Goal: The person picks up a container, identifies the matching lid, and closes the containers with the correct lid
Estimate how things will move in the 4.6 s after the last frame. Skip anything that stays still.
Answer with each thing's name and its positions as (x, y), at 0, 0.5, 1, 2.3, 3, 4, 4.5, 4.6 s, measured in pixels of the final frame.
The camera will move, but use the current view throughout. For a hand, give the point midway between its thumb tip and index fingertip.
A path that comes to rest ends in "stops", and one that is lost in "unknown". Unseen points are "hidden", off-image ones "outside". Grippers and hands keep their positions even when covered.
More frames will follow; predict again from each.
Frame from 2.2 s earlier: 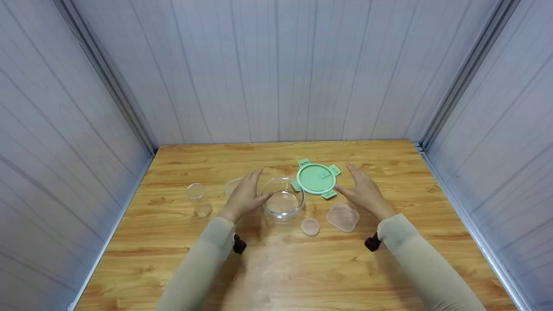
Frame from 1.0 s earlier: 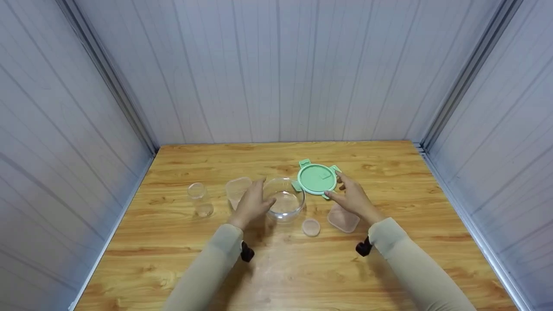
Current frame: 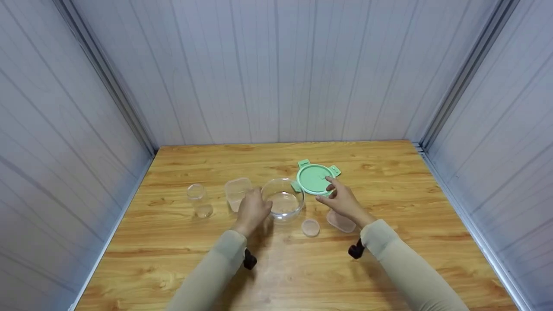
right hand: (317, 185) (313, 189) (307, 192) (298, 198) (301, 199) (306, 199) (307, 202) (308, 203)

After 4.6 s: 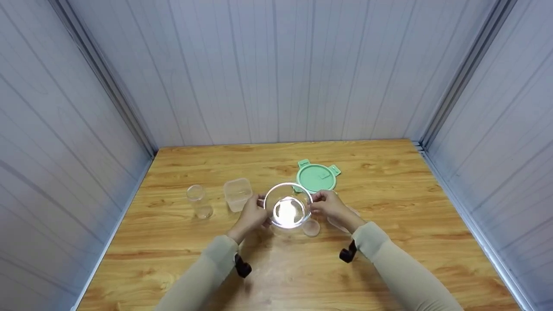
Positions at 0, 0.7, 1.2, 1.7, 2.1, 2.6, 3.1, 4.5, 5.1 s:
round clear glass bowl: (288, 206) (286, 216) (283, 223) (281, 228) (279, 232) stops
left hand: (267, 205) (265, 213) (261, 219) (258, 223) (258, 226) (258, 227) (257, 229) (261, 226) (261, 226)
right hand: (308, 203) (308, 212) (306, 220) (303, 226) (302, 231) stops

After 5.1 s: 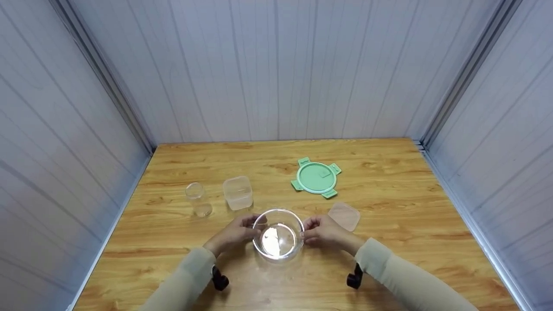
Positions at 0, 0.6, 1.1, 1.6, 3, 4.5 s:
right hand: (300, 233) (300, 225) (307, 210) (317, 195) (329, 177) (330, 188)

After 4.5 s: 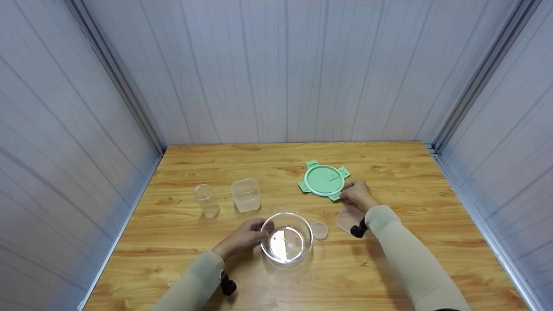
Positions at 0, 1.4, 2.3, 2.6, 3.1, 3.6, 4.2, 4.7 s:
round green lid with four tabs: (324, 181) (329, 181) (333, 179) (333, 177) (335, 176) (334, 177) (333, 180) (332, 183)
left hand: (268, 229) (268, 229) (269, 228) (269, 229) (269, 229) (269, 229) (269, 227) (268, 212)

